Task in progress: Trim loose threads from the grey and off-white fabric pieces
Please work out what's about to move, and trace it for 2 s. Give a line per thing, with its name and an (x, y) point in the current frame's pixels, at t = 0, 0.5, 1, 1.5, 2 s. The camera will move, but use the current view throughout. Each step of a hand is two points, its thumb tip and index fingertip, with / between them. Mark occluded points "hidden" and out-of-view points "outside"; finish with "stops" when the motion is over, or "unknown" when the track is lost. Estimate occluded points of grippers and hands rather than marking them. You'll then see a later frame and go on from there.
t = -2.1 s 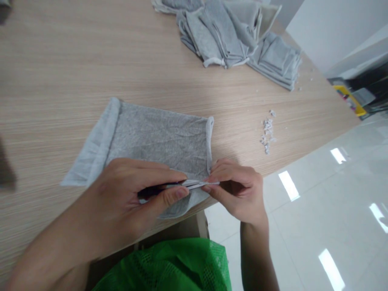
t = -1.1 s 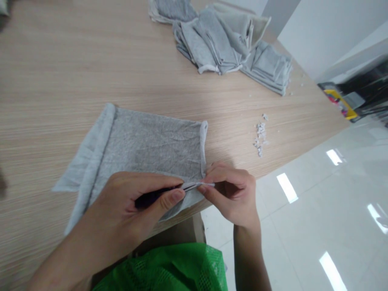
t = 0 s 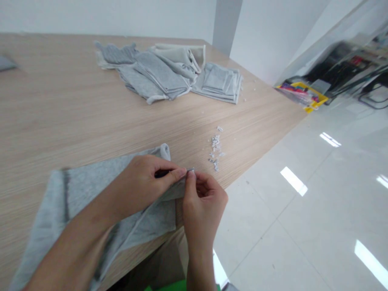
purple thread snips: (169, 173) (149, 173) (105, 242) (16, 281) outside
grey fabric piece with curled edges: (106, 184) (120, 222) (133, 189) (101, 199) (87, 213)
left hand: (187, 171)/(189, 178) (169, 172)/(170, 177) (112, 241)/(123, 216) outside/(41, 247) outside
right hand: (189, 172)/(186, 174) (187, 172)/(185, 174) (164, 175)/(162, 176) (191, 178)/(176, 157) outside/(14, 244)

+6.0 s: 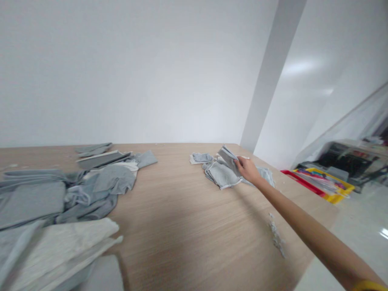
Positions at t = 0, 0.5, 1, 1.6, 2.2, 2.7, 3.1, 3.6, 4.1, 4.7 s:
folded grey fabric piece: (229, 160) outside outside (190, 290) (188, 286) (188, 284) (191, 286) (194, 289) (199, 278) (199, 279)
right hand: (235, 161)/(234, 164) outside outside/(216, 287) outside (229, 287)/(220, 285) (229, 287)/(221, 285) (231, 285)/(221, 286) outside outside outside

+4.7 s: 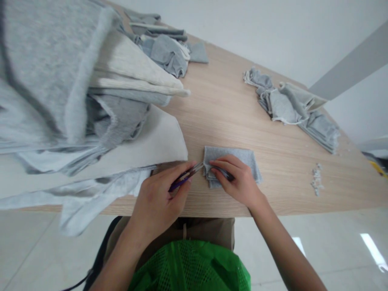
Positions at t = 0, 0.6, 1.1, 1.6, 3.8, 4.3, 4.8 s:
purple thread snips: (185, 176) (185, 177) (190, 181) (197, 184) hidden hidden (192, 184)
folded grey fabric piece: (230, 164) (230, 165) (259, 137) hidden hidden hidden hidden
light grey fabric piece with white edge: (284, 107) (284, 107) (284, 107) hidden (295, 102) (369, 79) (247, 157)
left hand: (190, 180)/(196, 164) (189, 179)/(195, 164) (184, 188)/(195, 169) (189, 196)/(199, 175) unknown
right hand: (216, 170)/(209, 164) (233, 159)/(229, 141) (284, 116)/(270, 114) unknown

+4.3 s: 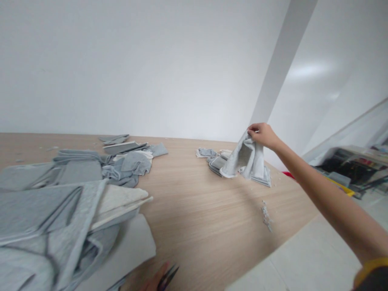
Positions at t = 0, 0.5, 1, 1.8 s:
light grey fabric piece with white edge: (244, 157) (205, 229) (197, 236) (187, 201)
right hand: (250, 133)/(247, 133) (210, 197)/(205, 197) (202, 216)/(199, 210) (192, 189)/(193, 192)

